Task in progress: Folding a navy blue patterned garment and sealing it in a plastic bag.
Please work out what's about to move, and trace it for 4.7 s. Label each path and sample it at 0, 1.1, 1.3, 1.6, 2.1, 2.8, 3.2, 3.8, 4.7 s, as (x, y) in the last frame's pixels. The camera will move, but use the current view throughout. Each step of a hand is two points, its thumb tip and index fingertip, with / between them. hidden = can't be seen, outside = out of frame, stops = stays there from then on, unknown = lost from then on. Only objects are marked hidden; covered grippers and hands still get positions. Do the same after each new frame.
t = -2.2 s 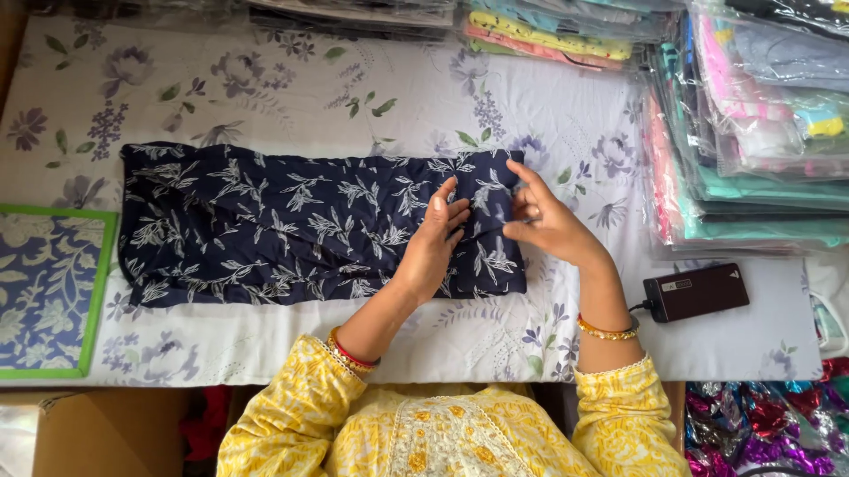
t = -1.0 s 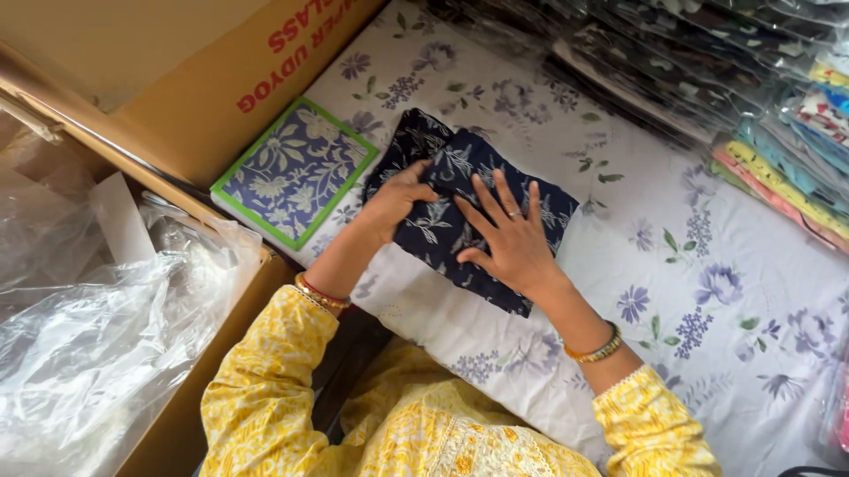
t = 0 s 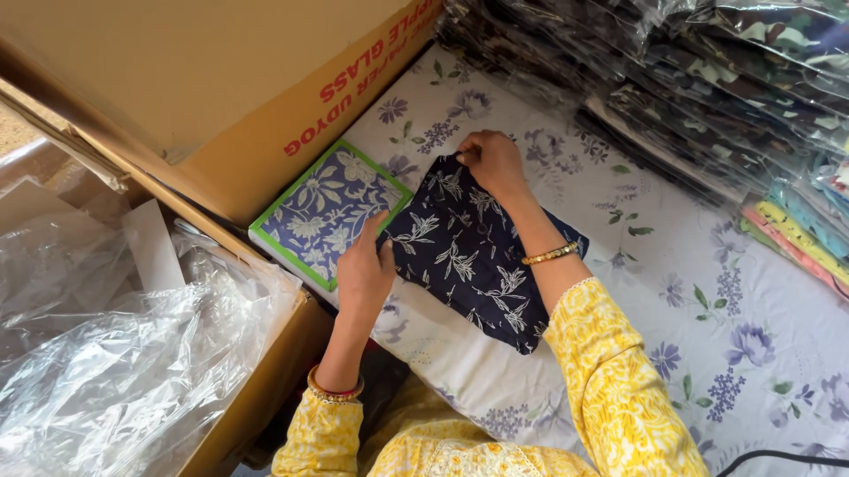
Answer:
navy blue leaf-patterned garment: (480, 252) (725, 328) (824, 299) (683, 337) (651, 312) (659, 316) stops
left hand: (391, 243)/(384, 212) (686, 244)/(706, 214) (742, 236)/(781, 217) (575, 349)/(602, 362) (650, 215)/(654, 201) (656, 223)/(672, 200) (654, 218)/(659, 197) (649, 238)/(660, 193) (623, 262)/(638, 213)
right hand: (460, 159)/(460, 151) outside outside (703, 448)/(695, 415) (752, 288)/(762, 278) (766, 278)/(778, 267) (762, 284)/(771, 269) (757, 289)/(779, 275) (735, 325)/(759, 290)

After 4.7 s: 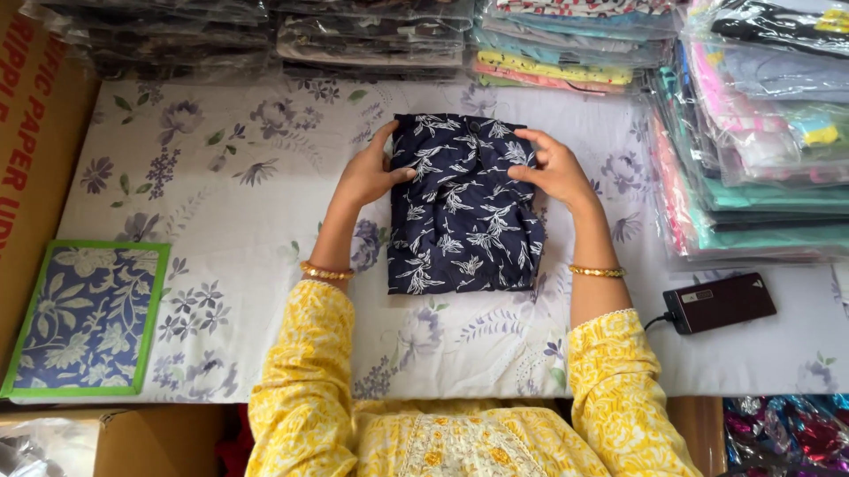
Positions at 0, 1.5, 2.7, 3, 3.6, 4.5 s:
left hand: (409, 180)/(395, 129) (432, 271)/(433, 261) (435, 293)/(450, 272) (442, 289)/(439, 278) (486, 350)/(505, 295) (430, 271)/(444, 230)
right hand: (511, 176)/(513, 134) (560, 240)/(565, 208) (516, 250)/(515, 232) (522, 235)/(519, 223) (498, 225)/(499, 198) (485, 222)/(484, 205)

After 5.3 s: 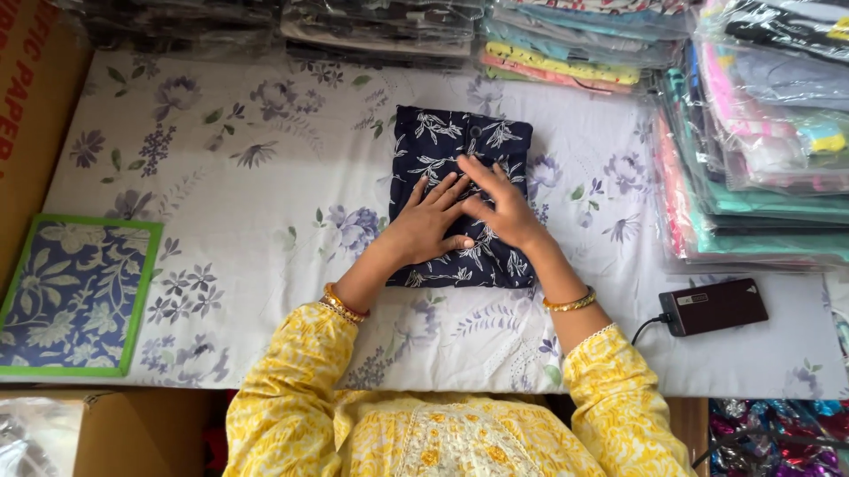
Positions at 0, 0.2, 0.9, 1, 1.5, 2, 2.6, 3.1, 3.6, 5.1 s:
left hand: (473, 249)/(476, 199) (475, 248)/(476, 196) (462, 171)/(457, 127) (463, 172)/(457, 122) (471, 171)/(463, 119) (464, 172)/(460, 130) (423, 265)/(443, 217) (414, 256)/(441, 218) (418, 277)/(441, 232) (398, 323)/(402, 269)
right hand: (461, 204)/(464, 159) (505, 169)/(500, 145) (482, 165)/(491, 129) (479, 170)/(488, 130) (475, 164)/(485, 120) (477, 163)/(488, 119) (486, 290)/(476, 218) (520, 268)/(491, 232) (524, 283)/(492, 241) (455, 212)/(455, 162)

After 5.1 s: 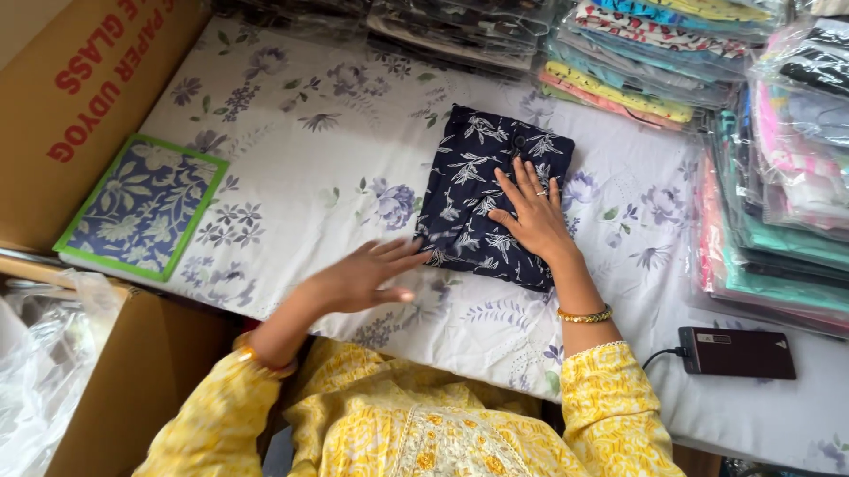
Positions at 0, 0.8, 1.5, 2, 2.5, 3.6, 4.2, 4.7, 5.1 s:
clear plastic bag: hidden hidden hidden hidden hidden (354, 189) (361, 157) (429, 157) (437, 174)
left hand: (414, 296)/(428, 251) (125, 321)/(115, 306) (57, 330)/(43, 301) unknown
right hand: (488, 215)/(497, 170) (492, 218)/(501, 175) (490, 217)/(498, 175) (486, 214)/(494, 172) (484, 212)/(493, 172) (473, 218)/(475, 183) (486, 182)/(479, 179) (516, 172)/(521, 160) (530, 181)/(583, 145)

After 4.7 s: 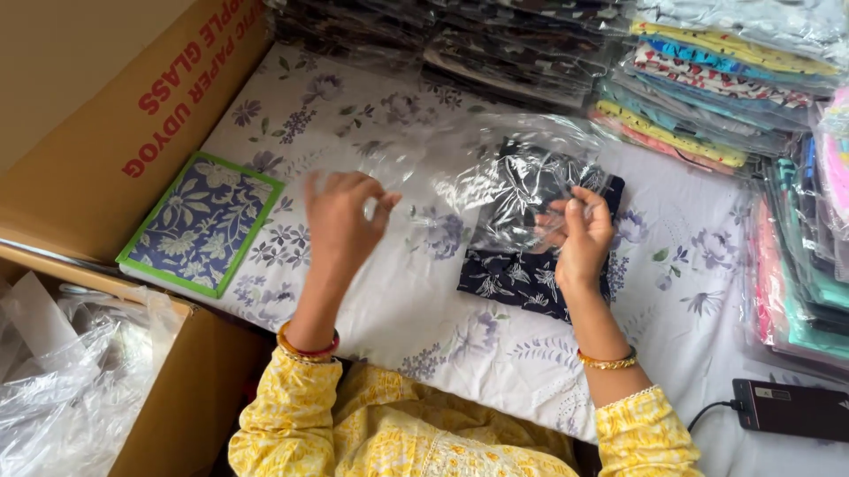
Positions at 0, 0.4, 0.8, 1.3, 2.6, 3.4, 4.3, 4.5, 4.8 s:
navy blue leaf-patterned garment: (540, 231) (540, 231) (540, 231) (540, 231) (540, 231) (540, 231) (567, 236) (628, 258) (635, 252)
clear plastic bag: (484, 183) (486, 198) (479, 196) (472, 183) (398, 77) (415, 184) (415, 177) (433, 179) (433, 179)
left hand: (395, 194)/(387, 198) (466, 235)/(461, 190) (442, 238)/(436, 193) (454, 197)/(448, 153) (324, 139)/(302, 60) (432, 184)/(426, 144) (477, 244)/(489, 208) (492, 247)/(508, 217) (568, 261)/(583, 228)
right hand: (570, 202)/(575, 190) (588, 213)/(652, 182) (467, 239)/(470, 192) (465, 240)/(469, 199) (500, 224)/(492, 200) (604, 221)/(628, 191) (596, 249)/(615, 200) (656, 263)/(674, 216) (657, 261)/(682, 215)

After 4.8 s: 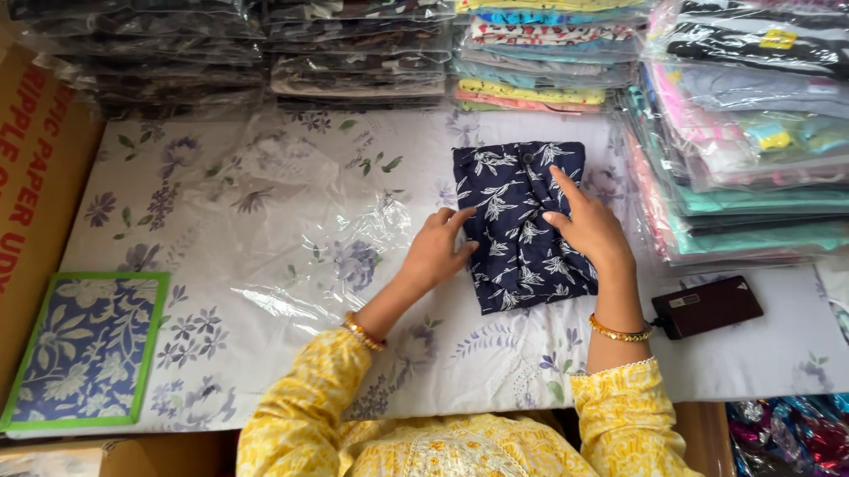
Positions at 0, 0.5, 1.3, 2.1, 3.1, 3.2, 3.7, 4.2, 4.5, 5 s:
navy blue leaf-patterned garment: (524, 225) (529, 227) (527, 226) (525, 222) (488, 242) (456, 258) (420, 299) (418, 322) (419, 317) (418, 313)
clear plastic bag: (299, 228) (299, 228) (299, 228) (299, 228) (284, 236) (280, 240) (244, 245) (261, 238) (262, 233) (275, 238)
left hand: (473, 249)/(476, 213) (490, 240)/(476, 172) (493, 236)/(475, 179) (511, 240)/(503, 173) (342, 231)/(340, 229) (344, 230)/(341, 226) (369, 250)/(348, 215) (349, 232)/(344, 207) (315, 215)/(319, 199) (319, 242)/(326, 220)
right hand: (552, 218)/(558, 169) (550, 221)/(548, 175) (554, 224)/(561, 179) (506, 228)/(522, 185) (508, 233)/(501, 197) (475, 250)/(462, 218) (434, 293)/(401, 271) (433, 311)/(397, 306) (435, 313)/(398, 304) (435, 310)/(397, 296)

